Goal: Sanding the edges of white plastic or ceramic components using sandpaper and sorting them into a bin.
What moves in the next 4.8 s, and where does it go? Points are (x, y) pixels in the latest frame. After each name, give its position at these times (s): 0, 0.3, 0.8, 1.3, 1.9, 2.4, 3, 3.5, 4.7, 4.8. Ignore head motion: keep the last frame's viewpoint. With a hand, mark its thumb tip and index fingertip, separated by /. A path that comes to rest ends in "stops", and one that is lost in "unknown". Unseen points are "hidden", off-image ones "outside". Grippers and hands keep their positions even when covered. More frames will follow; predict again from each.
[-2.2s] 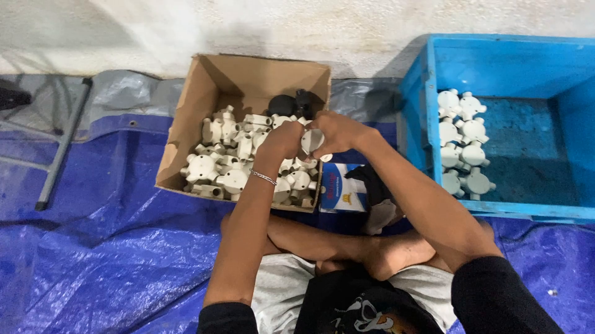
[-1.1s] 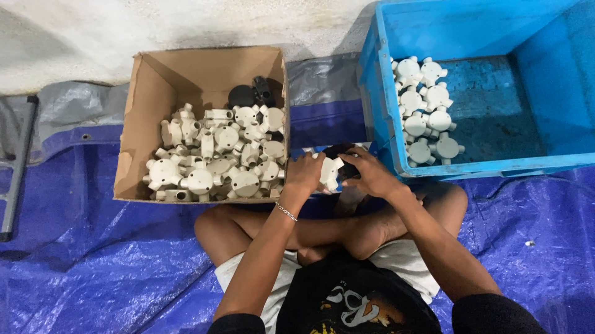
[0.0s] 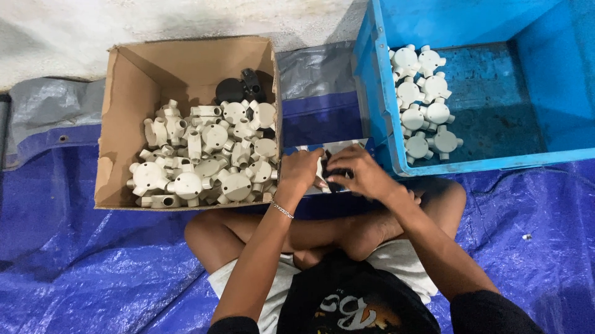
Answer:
black sandpaper piece: (338, 167) (338, 161) (338, 177) (345, 163) (334, 175) (351, 166) (338, 172) (347, 178) (346, 175) (351, 165)
right hand: (331, 179)/(327, 171) (331, 162)/(329, 157) (329, 182)/(326, 176) (338, 160)/(344, 153) (318, 183)/(319, 177) (340, 170)/(339, 148) (324, 173)/(323, 161) (334, 181)/(333, 168) (335, 179)/(334, 170) (341, 166)/(342, 158)

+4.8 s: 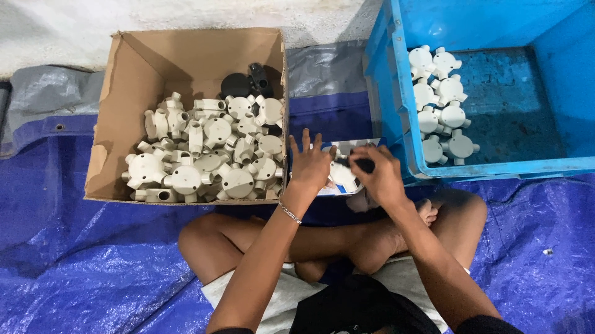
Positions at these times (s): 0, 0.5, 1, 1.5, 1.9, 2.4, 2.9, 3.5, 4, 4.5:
black sandpaper piece: (362, 164) (352, 162) (353, 161) (347, 177) (352, 171) (362, 171) (384, 139) (359, 161) stops
left hand: (332, 184)/(333, 151) (332, 184)/(333, 150) (326, 178)/(334, 150) (325, 174)/(332, 150) (325, 172)/(333, 152) (329, 183)/(334, 148) (346, 179)/(332, 146) (343, 183)/(328, 154) (343, 182)/(328, 151) (344, 180)/(322, 156)
right hand: (351, 165)/(352, 156) (344, 162)/(343, 153) (345, 162)/(343, 153) (336, 178)/(334, 170) (340, 176)/(339, 166) (364, 176)/(363, 163) (376, 135)/(378, 122) (353, 168)/(349, 151) (354, 170)/(348, 159) (353, 180)/(348, 161)

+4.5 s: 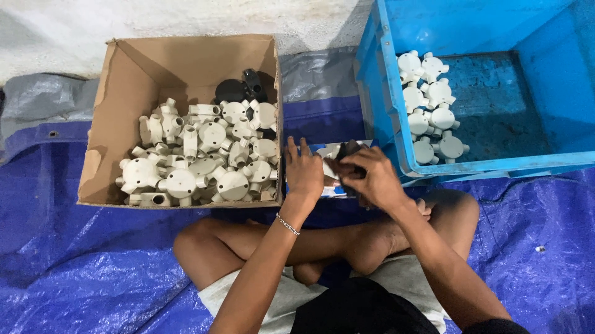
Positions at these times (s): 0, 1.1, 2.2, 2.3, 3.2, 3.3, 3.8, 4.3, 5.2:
black sandpaper piece: (350, 163) (336, 160) (339, 164) (340, 163) (343, 158) (336, 156) (337, 168) (345, 162) (342, 156)
left hand: (339, 180)/(317, 158) (327, 182)/(317, 169) (320, 181)/(312, 176) (322, 181)/(315, 175) (335, 187)/(320, 156) (336, 188)/(319, 158) (325, 181)/(320, 157) (332, 188)/(322, 157) (333, 188)/(322, 155)
right hand: (347, 180)/(341, 161) (328, 174)/(326, 168) (332, 189)/(329, 161) (343, 178)/(345, 151) (344, 163)/(342, 159) (336, 161)/(336, 158) (330, 182)/(330, 180) (340, 169)/(343, 168) (343, 160)/(341, 157)

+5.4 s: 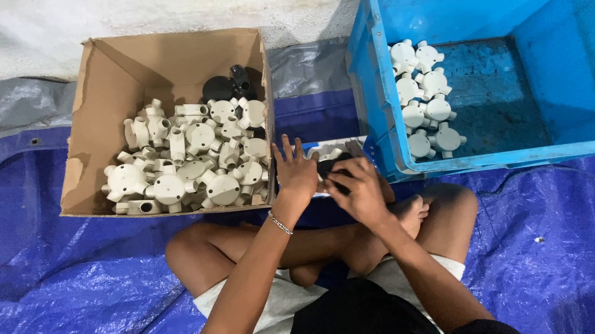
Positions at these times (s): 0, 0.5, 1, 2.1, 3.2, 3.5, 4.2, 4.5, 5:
black sandpaper piece: (334, 170) (338, 154) (332, 162) (343, 155) (342, 149) (350, 149) (349, 150) (346, 156) (352, 153)
left hand: (323, 183)/(314, 155) (329, 189)/(315, 156) (319, 184)/(309, 168) (326, 185)/(312, 155) (316, 182)/(317, 155) stops
right hand: (326, 182)/(326, 178) (337, 159)/(336, 157) (327, 177)/(323, 169) (336, 170)/(336, 165) (331, 176)/(332, 164) (342, 175)/(341, 162) (344, 176)/(340, 165) (346, 186)/(340, 177) (342, 181)/(341, 168)

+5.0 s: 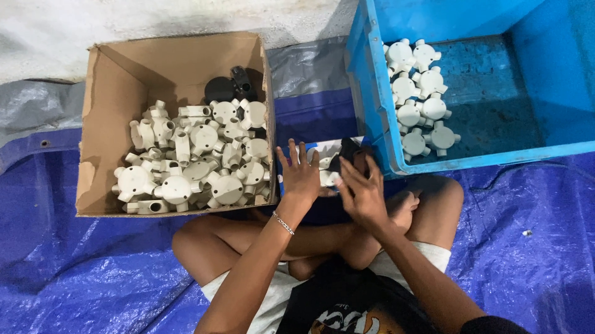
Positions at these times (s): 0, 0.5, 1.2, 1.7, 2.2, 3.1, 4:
black sandpaper piece: (348, 155) (345, 165) (346, 164) (347, 158) (338, 166) (336, 173) (340, 162)
left hand: (314, 183)/(317, 155) (332, 186)/(316, 160) (325, 153)/(315, 163) (308, 161)/(309, 147) (320, 187)/(323, 154) (330, 190)/(322, 155) (328, 192)/(325, 157)
right hand: (338, 182)/(338, 169) (363, 172)/(346, 163) (324, 172)/(341, 153) (342, 161)/(348, 156) (342, 161)/(341, 158) (331, 180)/(331, 175) (332, 160)/(331, 158)

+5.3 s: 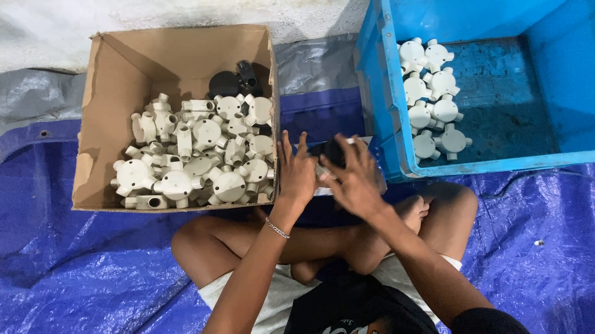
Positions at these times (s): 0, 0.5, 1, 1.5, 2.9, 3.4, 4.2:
white plastic junction box: (322, 171) (323, 170) (322, 175) (321, 170) hidden (327, 168) (333, 167)
black sandpaper piece: (332, 154) (326, 149) (328, 156) (336, 153) (327, 160) (338, 153) (349, 149)
left hand: (332, 177)/(315, 162) (328, 179)/(314, 162) (332, 182)/(311, 165) (317, 180)/(310, 159) (315, 183)/(305, 180) (320, 185)/(313, 178) (327, 190)/(312, 176)
right hand: (323, 177)/(320, 162) (327, 168)/(319, 153) (330, 176)/(320, 162) (328, 166)/(321, 152) (326, 183)/(317, 164) (336, 170)/(331, 153) (347, 159)/(343, 146)

